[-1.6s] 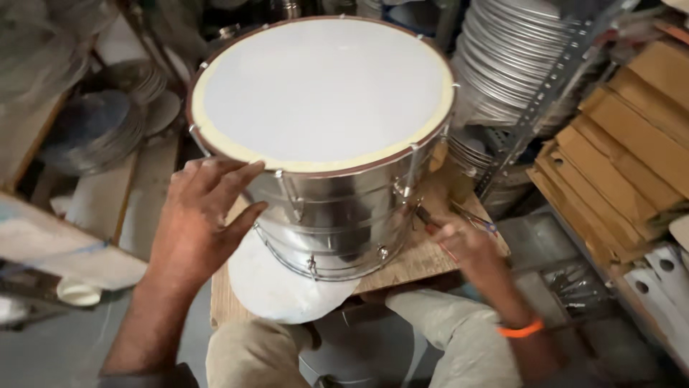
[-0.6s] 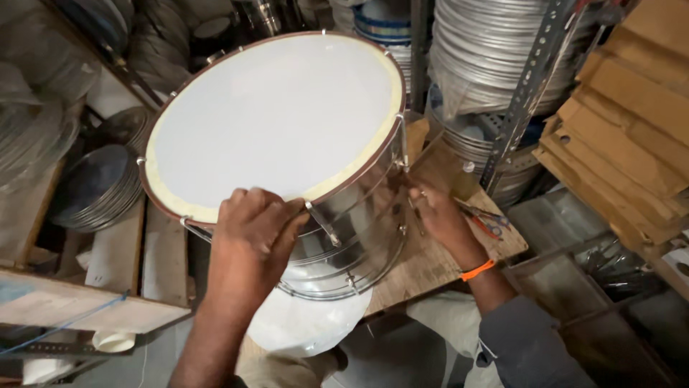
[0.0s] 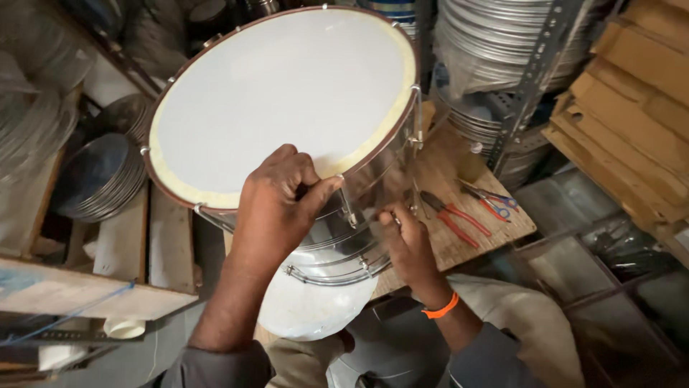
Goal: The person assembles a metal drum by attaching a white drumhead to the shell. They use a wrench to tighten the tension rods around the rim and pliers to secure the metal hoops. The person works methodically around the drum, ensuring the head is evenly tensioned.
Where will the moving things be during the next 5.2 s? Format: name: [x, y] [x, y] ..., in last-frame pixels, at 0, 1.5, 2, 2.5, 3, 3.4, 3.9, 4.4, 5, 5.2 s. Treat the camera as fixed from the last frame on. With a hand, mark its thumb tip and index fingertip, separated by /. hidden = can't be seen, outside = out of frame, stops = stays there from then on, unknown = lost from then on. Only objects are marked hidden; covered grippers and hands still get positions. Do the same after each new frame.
small steel wrench: [385, 222] [356, 240] [419, 207] [374, 228] [418, 197] [370, 233] [420, 206] [378, 223] stops
left hand: [340, 185]/[307, 193] [346, 167]/[363, 143] [355, 165]/[361, 142] [352, 161]/[363, 142] [353, 163]/[358, 146] [350, 165]/[369, 142] [347, 165]/[361, 144] [351, 161]/[367, 142] [348, 163]/[362, 144] [348, 163]/[362, 146]
right hand: [384, 218]/[380, 220] [361, 254]/[360, 248] [437, 200]/[434, 192] [371, 250]/[367, 243] [439, 191]/[435, 183] [364, 258]/[357, 250] [435, 215]/[432, 209] [386, 237]/[382, 233] [377, 250]/[377, 241] [382, 242]/[381, 239]

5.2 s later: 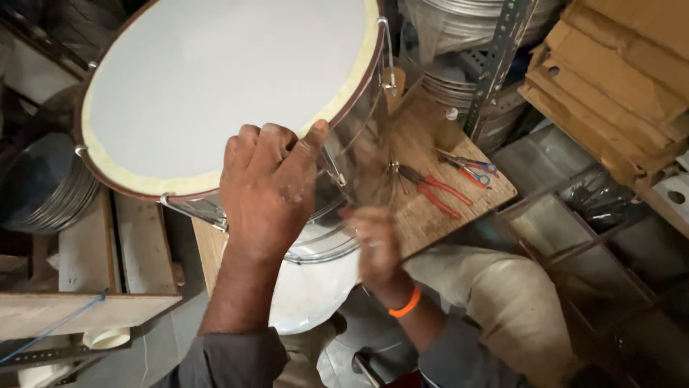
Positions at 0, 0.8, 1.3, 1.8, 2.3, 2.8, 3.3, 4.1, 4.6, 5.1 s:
metal drum with white head: [240, 119] [243, 118] [245, 123] [247, 117] [235, 115] [242, 122] [247, 127] [234, 130] [274, 103] [284, 87]
small steel wrench: [351, 205] [344, 212] [384, 174] [348, 210] [396, 170] [349, 211] [403, 185] [366, 174] [454, 147] [423, 137]
left hand: [311, 145]/[322, 124] [313, 147]/[326, 125] [314, 146]/[325, 128] [314, 146]/[326, 122] [309, 143]/[320, 124] [312, 148]/[325, 125] [315, 152]/[325, 135] [305, 157]/[317, 137] [292, 184]/[290, 162] [369, 85]/[368, 67]
right hand: [359, 226]/[357, 222] [328, 248]/[316, 240] [406, 157]/[402, 151] [336, 242]/[326, 237] [417, 170]/[413, 163] [338, 245]/[329, 238] [425, 187]/[424, 178] [383, 154]/[375, 145] [480, 137]/[474, 129] [424, 137]/[419, 133]

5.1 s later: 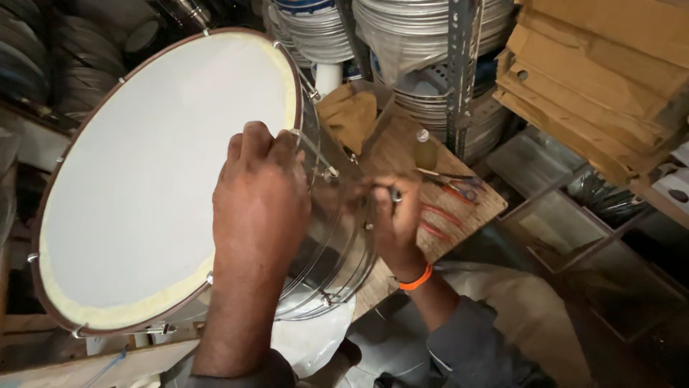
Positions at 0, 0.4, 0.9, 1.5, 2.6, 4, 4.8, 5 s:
metal drum with white head: [199, 189] [200, 186] [198, 194] [197, 197] [160, 248] [195, 226] [154, 237] [163, 235]
small steel wrench: [377, 189] [346, 165] [348, 205] [383, 177] [390, 268] hidden hidden [387, 222]
left hand: [293, 165]/[290, 145] [300, 167]/[295, 149] [296, 175]/[289, 152] [293, 187]/[289, 162] [225, 257]/[214, 221] [106, 340]/[79, 326] [268, 249]/[267, 214] [270, 245]/[264, 225]
right hand: [377, 191]/[373, 184] [365, 133]/[357, 131] [366, 218]/[361, 207] [404, 171]/[401, 165] [388, 243]/[385, 222] [349, 284]/[357, 236] [386, 178]/[381, 160] [391, 213]/[386, 197]

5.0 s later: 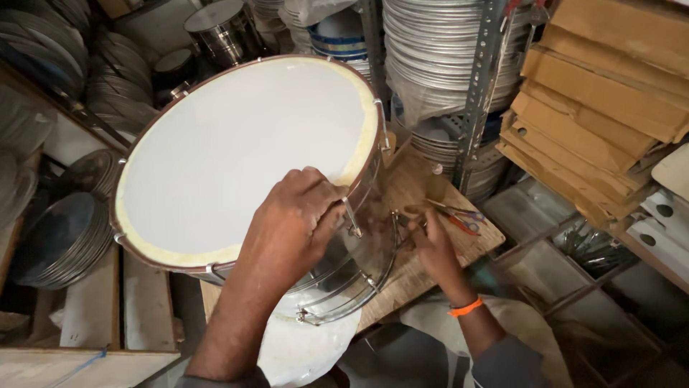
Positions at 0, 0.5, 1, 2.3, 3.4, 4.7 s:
metal drum with white head: [258, 189] [258, 194] [252, 183] [264, 168] [265, 181] [298, 176]
small steel wrench: [407, 232] [421, 230] [423, 233] [314, 232] [319, 235] [348, 168]
red-handled pliers: [430, 241] [430, 241] [430, 241] [447, 213] [440, 212] [419, 229]
left hand: [342, 211]/[340, 194] [337, 203]/[333, 198] [299, 272]/[292, 260] [330, 214]/[303, 217] [316, 236]/[317, 204] [365, 172]/[335, 155]
right hand: [411, 224]/[407, 211] [424, 220]/[421, 204] [460, 239]/[459, 227] [424, 240]/[436, 218] [421, 235]/[437, 215] [428, 262]/[432, 239]

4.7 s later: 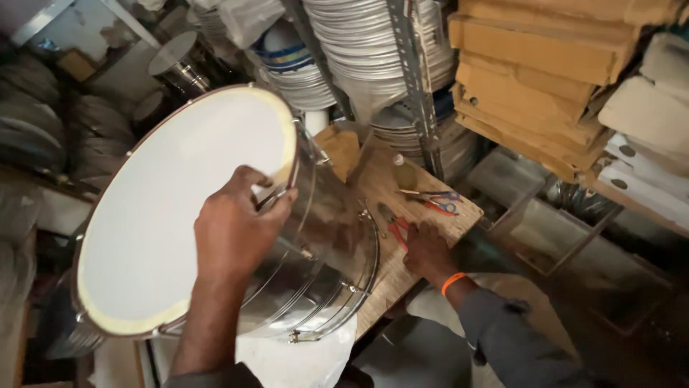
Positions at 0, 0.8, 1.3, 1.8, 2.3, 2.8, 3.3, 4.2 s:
metal drum with white head: [224, 216] [245, 205] [238, 209] [237, 211] [239, 205] [236, 204] [231, 208] [197, 237]
small steel wrench: [269, 197] [282, 214] [281, 215] [279, 219] [280, 213] [282, 205] [287, 203] [240, 228]
red-handled pliers: [396, 225] [421, 205] [320, 159] [370, 103] [343, 78] [393, 142] [312, 164] [401, 226]
left hand: [291, 196]/[260, 186] [290, 206]/[278, 203] [289, 212]/[277, 208] [284, 215]/[271, 213] [286, 206]/[272, 206] [289, 208]/[275, 201] [297, 205]/[277, 199] [254, 223]/[246, 233]
right hand: [413, 256]/[413, 231] [410, 234]/[405, 212] [338, 185]/[348, 157] [351, 141]/[370, 120] [338, 115]/[353, 89] [359, 170]/[384, 146] [345, 196]/[345, 162] [400, 252]/[412, 222]

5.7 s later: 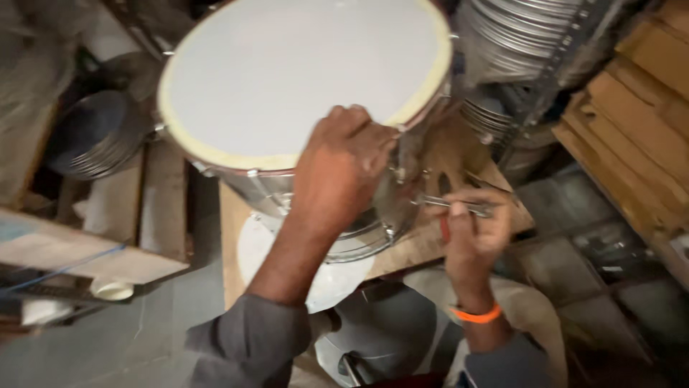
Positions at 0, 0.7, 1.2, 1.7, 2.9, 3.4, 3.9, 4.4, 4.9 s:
metal drum with white head: [307, 119] [317, 116] [322, 118] [321, 120] [318, 112] [319, 107] [320, 107] [322, 111] [323, 103]
small steel wrench: hidden hidden hidden hidden [378, 149] [382, 150] [394, 135] [397, 139] [400, 129]
small steel wrench: [450, 203] [428, 214] [477, 205] [432, 260] [423, 212] [425, 169] [397, 204] [451, 185] [423, 197]
left hand: [387, 147]/[391, 137] [401, 144]/[399, 136] [390, 178]/[373, 186] [406, 235]/[403, 263] [403, 134]/[391, 135] [406, 135]/[395, 132] [395, 136]/[394, 129] [397, 137]/[394, 134] [400, 128]/[396, 130]
right hand: [457, 205]/[467, 196] [432, 216]/[433, 210] [489, 207]/[486, 150] [441, 271]/[438, 250] [429, 219]/[428, 210] [462, 147]/[450, 142] [399, 229]/[393, 225] [475, 187]/[470, 181] [440, 218]/[438, 208]

